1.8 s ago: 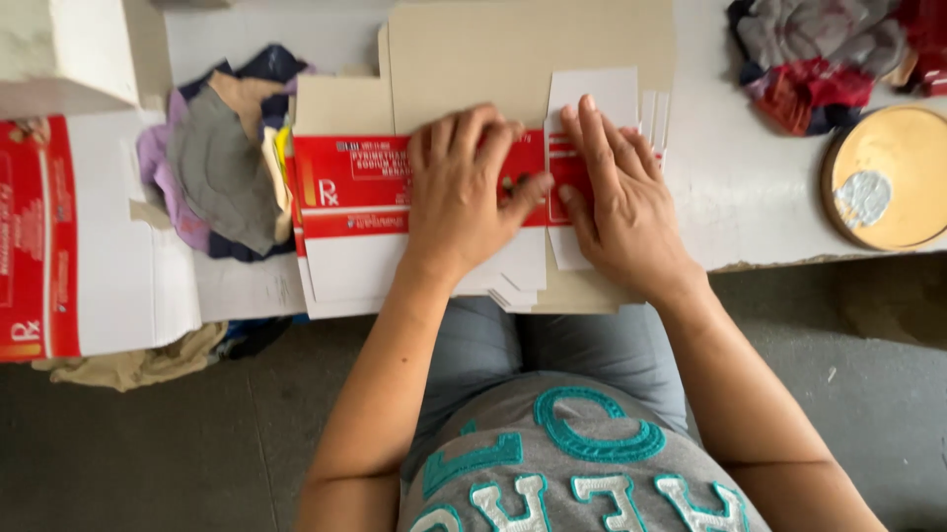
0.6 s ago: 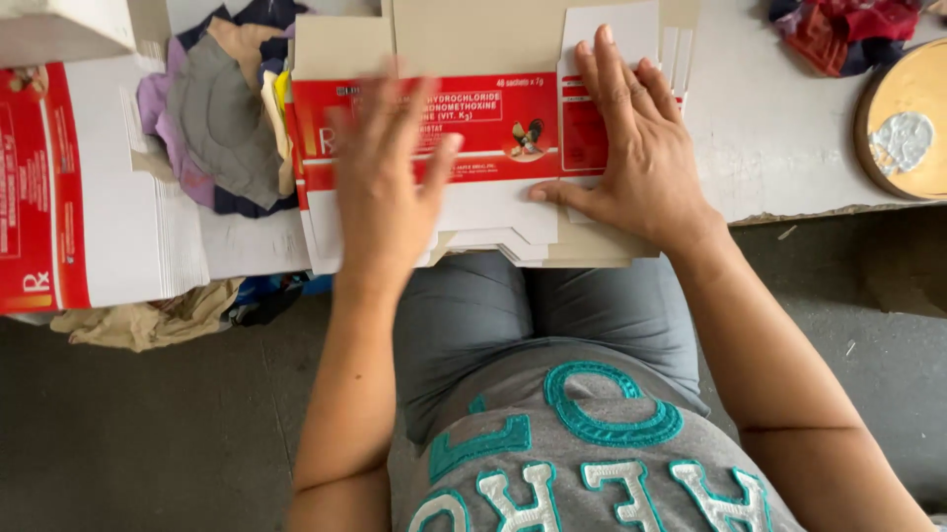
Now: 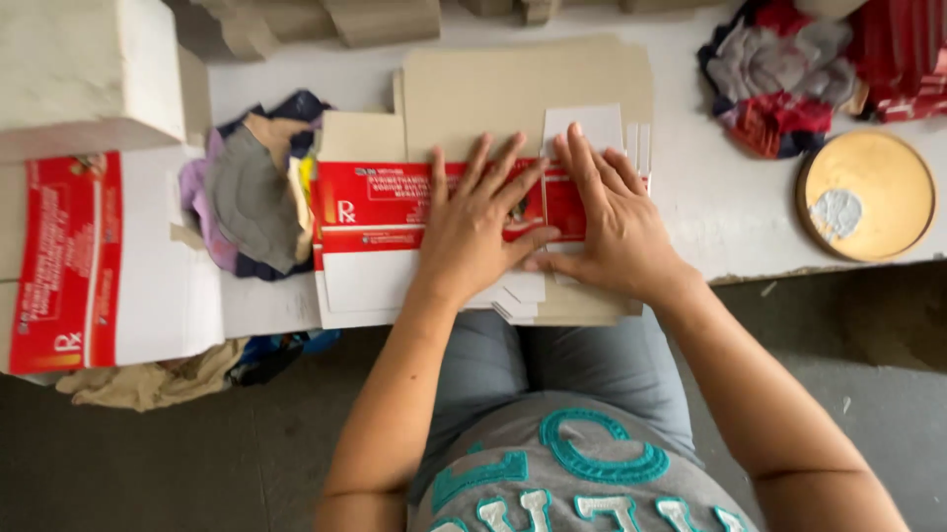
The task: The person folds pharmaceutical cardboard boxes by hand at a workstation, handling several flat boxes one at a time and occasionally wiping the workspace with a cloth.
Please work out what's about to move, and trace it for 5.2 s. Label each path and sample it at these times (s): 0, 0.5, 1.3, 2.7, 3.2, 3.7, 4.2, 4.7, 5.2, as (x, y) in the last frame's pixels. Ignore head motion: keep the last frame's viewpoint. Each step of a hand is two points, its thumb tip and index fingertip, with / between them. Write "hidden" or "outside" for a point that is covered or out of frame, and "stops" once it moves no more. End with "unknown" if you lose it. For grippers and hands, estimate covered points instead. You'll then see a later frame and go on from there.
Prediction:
left hand: (550, 221)/(538, 153) (550, 229)/(533, 148) (303, 149)/(294, 112) (550, 165)/(538, 142) (555, 162)/(537, 148) (548, 165)/(534, 146) (546, 165)/(530, 147) (543, 165)/(526, 151) (537, 165)/(531, 156)

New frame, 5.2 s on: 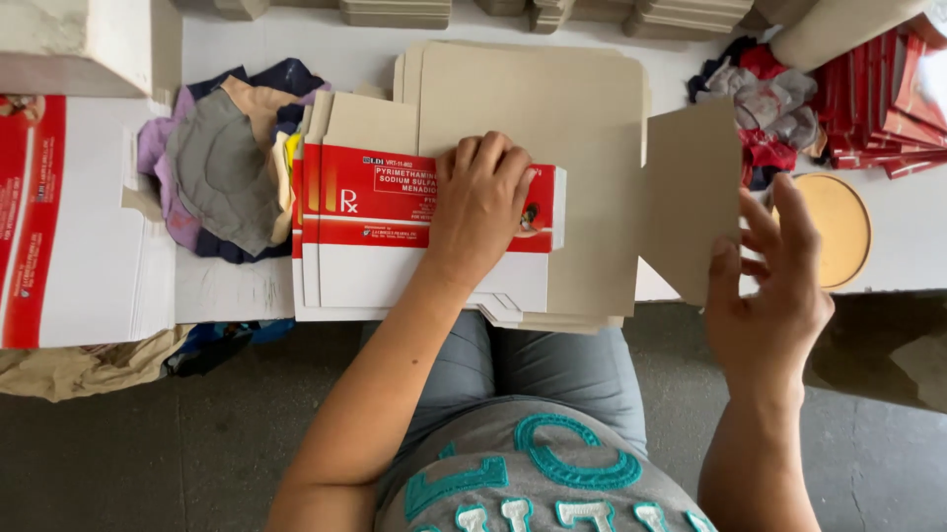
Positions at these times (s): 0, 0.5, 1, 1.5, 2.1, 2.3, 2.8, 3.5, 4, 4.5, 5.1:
gray, purple and tan cloth pad: (225, 163) (225, 163) (225, 163) (225, 163) (232, 135) (216, 149) (486, 226) (476, 297) (238, 163) stops
stack of flat red and white boxes: (466, 199) (466, 199) (466, 199) (466, 199) (466, 199) (466, 199) (466, 199) (466, 199) (466, 199) (494, 196) (495, 193)
left hand: (532, 170)/(526, 161) (536, 170)/(535, 154) (547, 180)/(538, 152) (544, 177)/(538, 153) (306, 124)/(294, 84) (269, 140)/(251, 117) (554, 236)/(572, 172) (553, 295)/(562, 241) (384, 183)/(387, 111) (413, 182)/(353, 115) (377, 201)/(305, 116)
right hand: (704, 238)/(764, 185) (573, 221)/(599, 152) (530, 270)/(605, 147) (528, 276)/(603, 146) (584, 228)/(610, 156) (581, 227)/(619, 152) (581, 229)/(615, 154) (582, 226)/(609, 155) (539, 268)/(612, 147) (583, 225)/(654, 155) (631, 206)/(682, 135)

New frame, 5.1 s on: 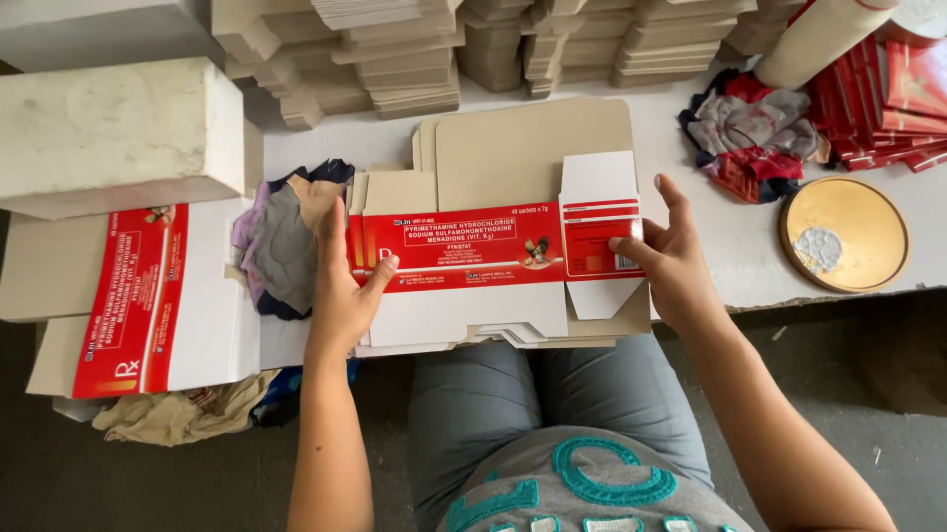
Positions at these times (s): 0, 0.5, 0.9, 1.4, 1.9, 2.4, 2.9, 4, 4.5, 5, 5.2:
stack of flat red and white boxes: (496, 244) (494, 249) (561, 202) (576, 210) (590, 217) (513, 243) (504, 243) stops
flat red and white medicine box: (496, 244) (494, 252) (544, 259) (568, 272) (566, 254) (513, 243) (504, 243) stops
left hand: (393, 257)/(336, 198) (375, 253)/(306, 198) (351, 279)/(274, 202) (423, 329)/(348, 229) (432, 285)/(396, 243) (435, 241)/(373, 217) (457, 235)/(434, 217) (464, 246)/(437, 211) (581, 254)/(564, 197) (492, 275)/(490, 246) (428, 233)/(402, 191)
right hand: (617, 244)/(660, 178) (602, 265)/(656, 183) (667, 275)/(680, 248) (672, 273)/(678, 278) (647, 257)/(654, 240) (601, 236)/(687, 157) (579, 249)/(612, 175) (587, 240)/(600, 176) (590, 236)/(590, 184) (546, 283)/(599, 179) (544, 290)/(597, 179)

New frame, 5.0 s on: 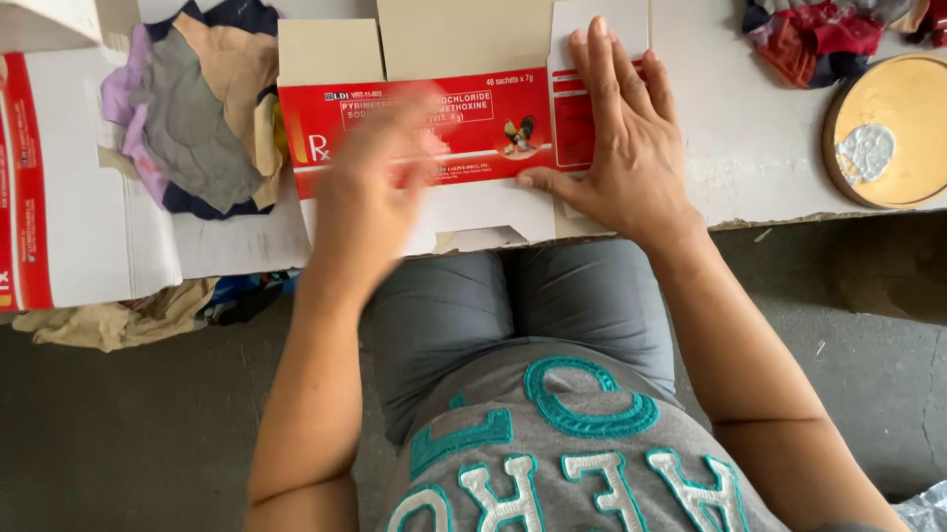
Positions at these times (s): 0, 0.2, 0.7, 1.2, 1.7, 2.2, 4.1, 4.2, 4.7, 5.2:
flat red and white medicine box: hidden hidden hidden hidden hidden hidden hidden (516, 23) (486, 142) (493, 136)
left hand: (447, 175)/(443, 134) (359, 116)/(314, 49) (330, 126)/(313, 61) (455, 140)/(463, 79) (515, 164)/(528, 91) (522, 203)/(537, 139) (207, 133)/(140, 64) (180, 136)/(121, 66) (391, 125)/(335, 60) (413, 142)/(373, 69)
right hand: (515, 184)/(592, 36) (512, 192)/(589, 37) (547, 145)/(593, 41) (574, 124)/(583, 39) stops

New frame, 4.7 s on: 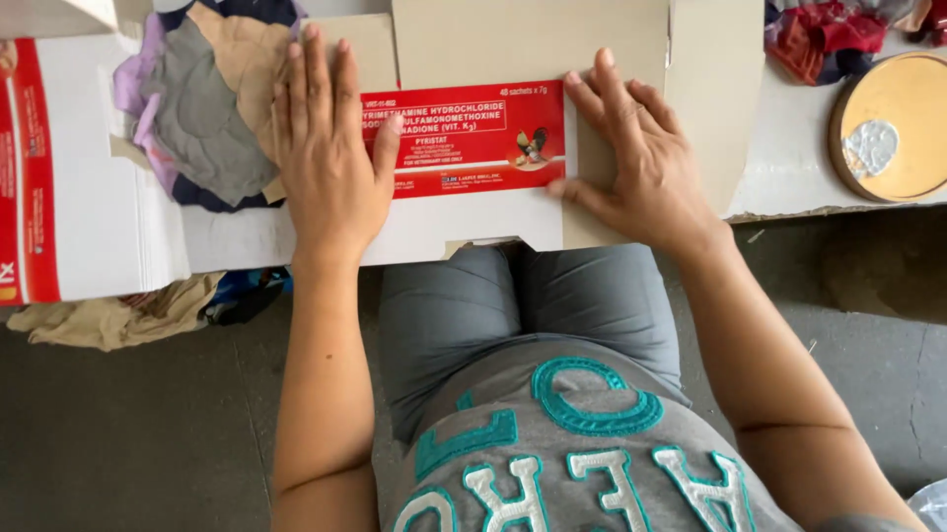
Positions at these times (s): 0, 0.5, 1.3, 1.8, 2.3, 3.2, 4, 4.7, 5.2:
left hand: (400, 110)/(345, 41) (422, 128)/(383, 52) (525, 76)/(511, 72) (536, 75)/(516, 73) (538, 82)/(512, 80) (537, 85)/(510, 75) (536, 88)/(508, 74) (534, 84)/(506, 80) (533, 85)/(507, 82)
right hand: (549, 184)/(608, 56) (545, 218)/(623, 53) (828, 149)/(929, 98) (827, 165)/(880, 128) (583, 139)/(570, 81) (587, 196)/(571, 147) (560, 226)/(556, 167) (560, 236)/(560, 180) (576, 243)/(586, 178)

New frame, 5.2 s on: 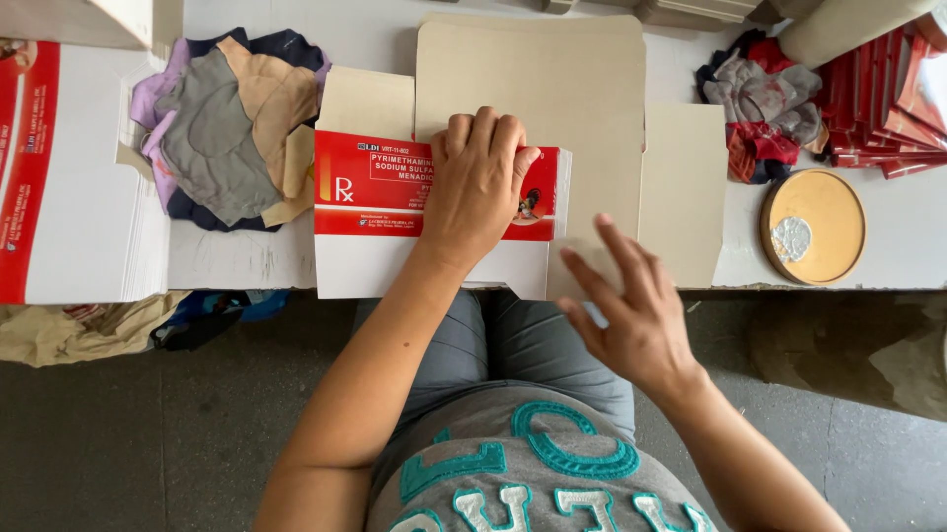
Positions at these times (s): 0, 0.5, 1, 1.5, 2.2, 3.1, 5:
gray, purple and tan cloth pad: (229, 130) (229, 130) (229, 130) (229, 130) (244, 125) (493, 219) (251, 107)
left hand: (540, 151)/(517, 145) (529, 150)/(519, 145) (549, 168)/(524, 146) (562, 169)/(529, 139) (284, 114)/(263, 84) (547, 229)/(554, 163) (573, 227)/(568, 152)
right hand: (568, 291)/(583, 234) (622, 229)/(679, 143) (551, 226)/(600, 144) (528, 256)/(603, 137) (586, 212)/(606, 145) (589, 209)/(609, 143) unknown

